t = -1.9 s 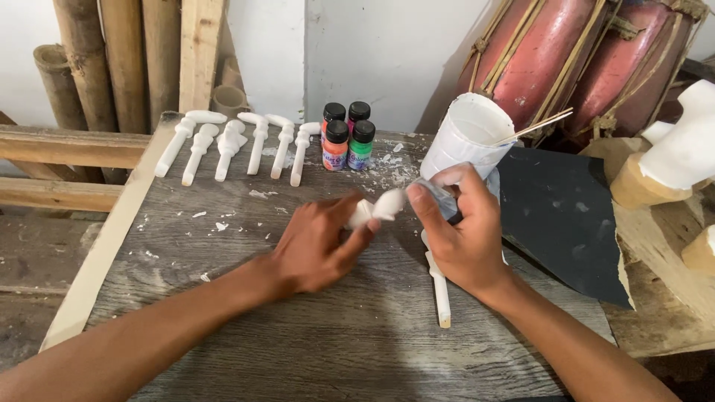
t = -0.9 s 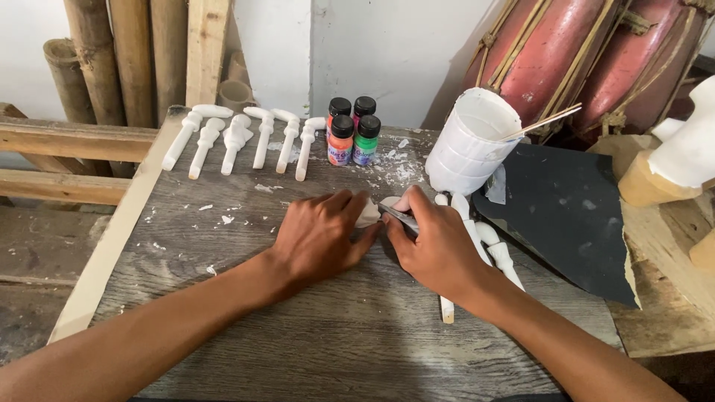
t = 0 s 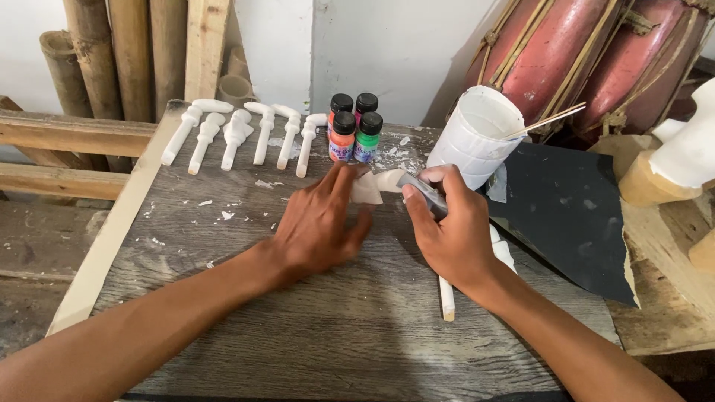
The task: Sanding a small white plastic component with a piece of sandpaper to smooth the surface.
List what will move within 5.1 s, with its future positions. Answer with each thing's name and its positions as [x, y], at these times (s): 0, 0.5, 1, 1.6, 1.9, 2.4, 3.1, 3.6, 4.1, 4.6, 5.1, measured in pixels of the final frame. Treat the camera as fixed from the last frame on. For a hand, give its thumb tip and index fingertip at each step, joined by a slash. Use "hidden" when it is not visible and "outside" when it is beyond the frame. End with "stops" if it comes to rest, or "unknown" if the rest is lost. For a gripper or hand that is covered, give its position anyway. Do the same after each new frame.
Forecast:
small folded gray sandpaper: [423, 191] [428, 194] [427, 192] [413, 189] [429, 189] [424, 201] [413, 197] [411, 195] [409, 199] stops
left hand: [365, 209]/[366, 171] [374, 197]/[386, 177] [383, 207]/[375, 168] [389, 206]/[376, 183] [389, 210]/[371, 159] [364, 208]/[389, 188] [377, 202]/[375, 173] [381, 202]/[388, 173] [378, 204]/[384, 167] [384, 205]/[392, 168] [376, 205]/[381, 170]
right hand: [412, 187]/[422, 190] [411, 191]/[423, 189] [421, 184]/[426, 187] [413, 184]/[417, 188] [426, 192]/[426, 197] [422, 200]/[423, 199] [404, 199]/[415, 204] [401, 189]/[416, 197] [394, 196]/[412, 204] [391, 194]/[412, 208] [388, 197]/[415, 207]

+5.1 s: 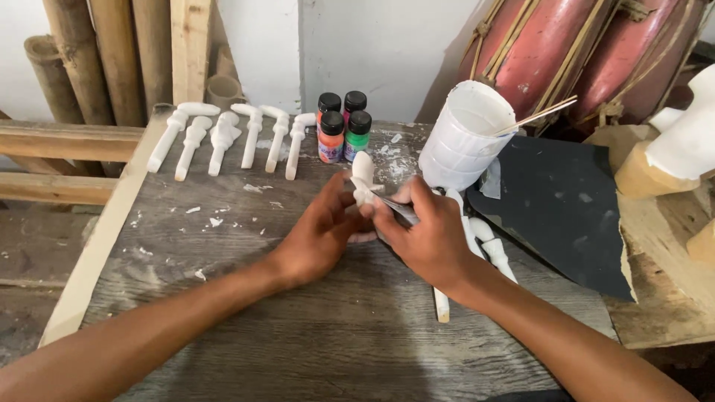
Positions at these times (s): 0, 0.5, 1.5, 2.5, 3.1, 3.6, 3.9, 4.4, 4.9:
right hand: [377, 201]/[405, 210] [374, 197]/[399, 207] [381, 199]/[403, 207] [383, 207]/[403, 211] [381, 203]/[402, 207] [391, 205]/[408, 207] [395, 207]/[409, 207] [387, 206]/[406, 205] [399, 208]/[417, 206]

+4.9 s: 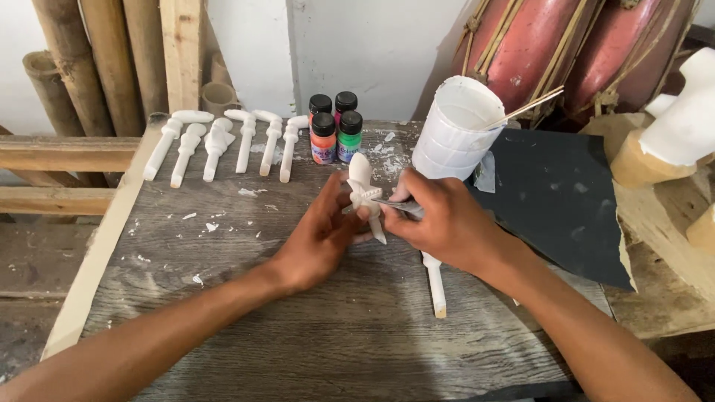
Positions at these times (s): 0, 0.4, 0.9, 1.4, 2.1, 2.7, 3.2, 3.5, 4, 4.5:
right hand: [389, 206]/[407, 203] [383, 203]/[398, 206] [370, 208]/[393, 207] [375, 210]/[396, 207] [375, 209]/[393, 209] [386, 207]/[404, 207] [377, 201]/[393, 203] [378, 203]/[396, 202] [386, 202]/[406, 201] [387, 201]/[405, 199]

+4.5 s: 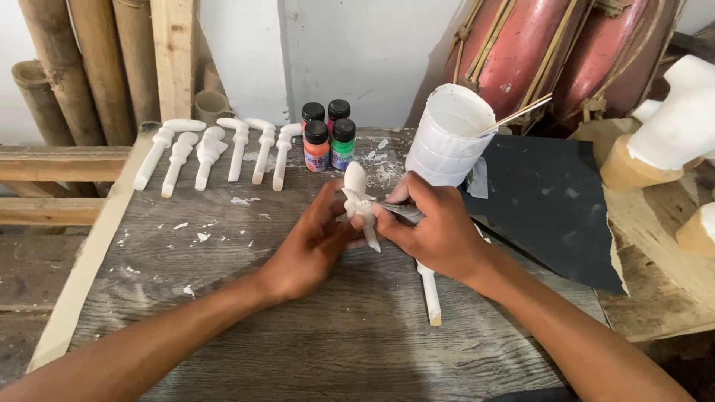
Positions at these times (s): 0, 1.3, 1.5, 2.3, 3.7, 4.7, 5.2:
small folded gray sandpaper: [400, 210] [409, 184] [411, 180] [400, 199] [390, 211] [398, 207] [392, 210]
left hand: [360, 218]/[368, 184] [350, 201]/[354, 177] [355, 203]/[359, 176] [356, 207]/[363, 174] [361, 213]/[374, 196] [366, 216]/[368, 199] [364, 214]/[372, 188]
right hand: [380, 207]/[398, 205] [396, 185]/[401, 186] [405, 181]/[402, 155] [381, 194]/[369, 190] [365, 207]/[389, 220] [376, 193]/[400, 214] [370, 200]/[390, 218]

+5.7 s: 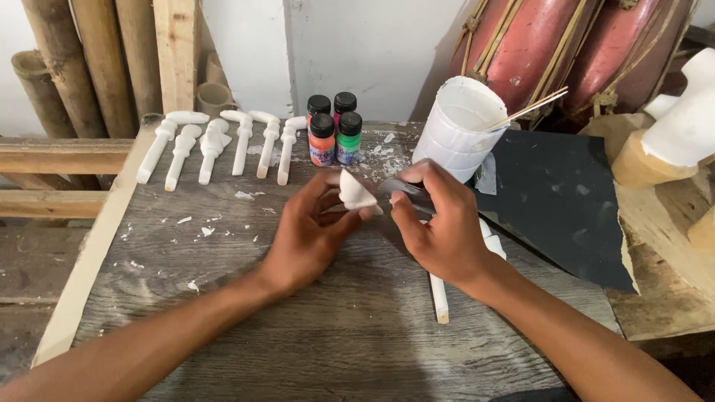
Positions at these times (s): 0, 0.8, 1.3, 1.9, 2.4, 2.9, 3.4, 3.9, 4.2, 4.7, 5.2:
white carved figurine piece: [356, 195] [354, 190] [357, 190] [366, 207] [366, 208] [364, 214] stops
small folded gray sandpaper: [407, 193] [385, 203] [396, 197] [407, 204] [408, 206] [407, 212] [408, 214] stops
left hand: [369, 212]/[363, 182] [349, 204]/[346, 190] [347, 204]/[345, 201] [361, 217]/[351, 218] [356, 217]/[348, 220] [353, 222]/[347, 228] [362, 223]/[346, 228] [358, 223]/[348, 227] [356, 223]/[345, 228] [369, 221]/[349, 225] [361, 222]/[346, 223]
right hand: [398, 183]/[400, 187] [374, 205]/[373, 194] [386, 198]/[383, 190] [384, 202]/[391, 193] [383, 202]/[389, 194] [378, 204]/[390, 205] [380, 203]/[390, 203] [376, 208]/[387, 208] [382, 207]/[388, 205] [385, 204]/[393, 206] [378, 208]/[390, 206]

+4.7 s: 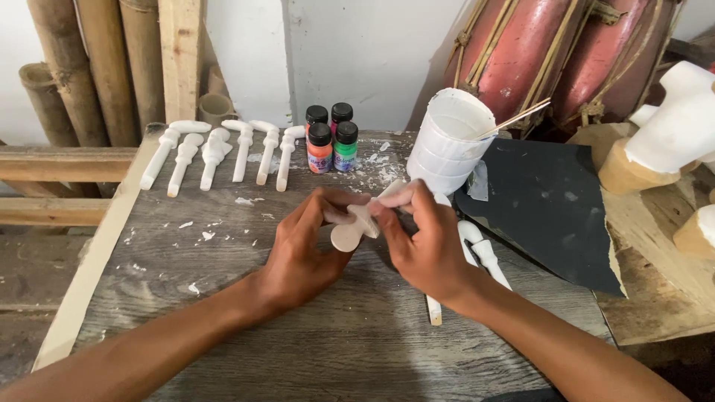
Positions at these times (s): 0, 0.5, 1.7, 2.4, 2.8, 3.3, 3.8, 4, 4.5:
white carved figurine piece: [360, 219] [357, 216] [354, 222] [350, 193] [339, 181] [355, 202] stops
small folded gray sandpaper: [402, 219] [398, 219] [392, 224] [399, 189] [396, 196] [390, 210] [386, 207] [383, 205] [379, 199]
left hand: [361, 222]/[342, 226] [353, 224]/[339, 224] [351, 228]/[338, 230] [349, 211]/[340, 183] [339, 191]/[332, 168] [344, 206]/[353, 176] [359, 210]/[365, 180] [358, 215]/[362, 186] [358, 214]/[360, 184]
right hand: [377, 206]/[384, 208] [369, 209]/[381, 208] [364, 217]/[374, 219] [389, 184]/[389, 171] [380, 198]/[386, 162] [373, 206]/[388, 208] [360, 204]/[389, 213] [364, 198]/[388, 216] [362, 198]/[387, 206]

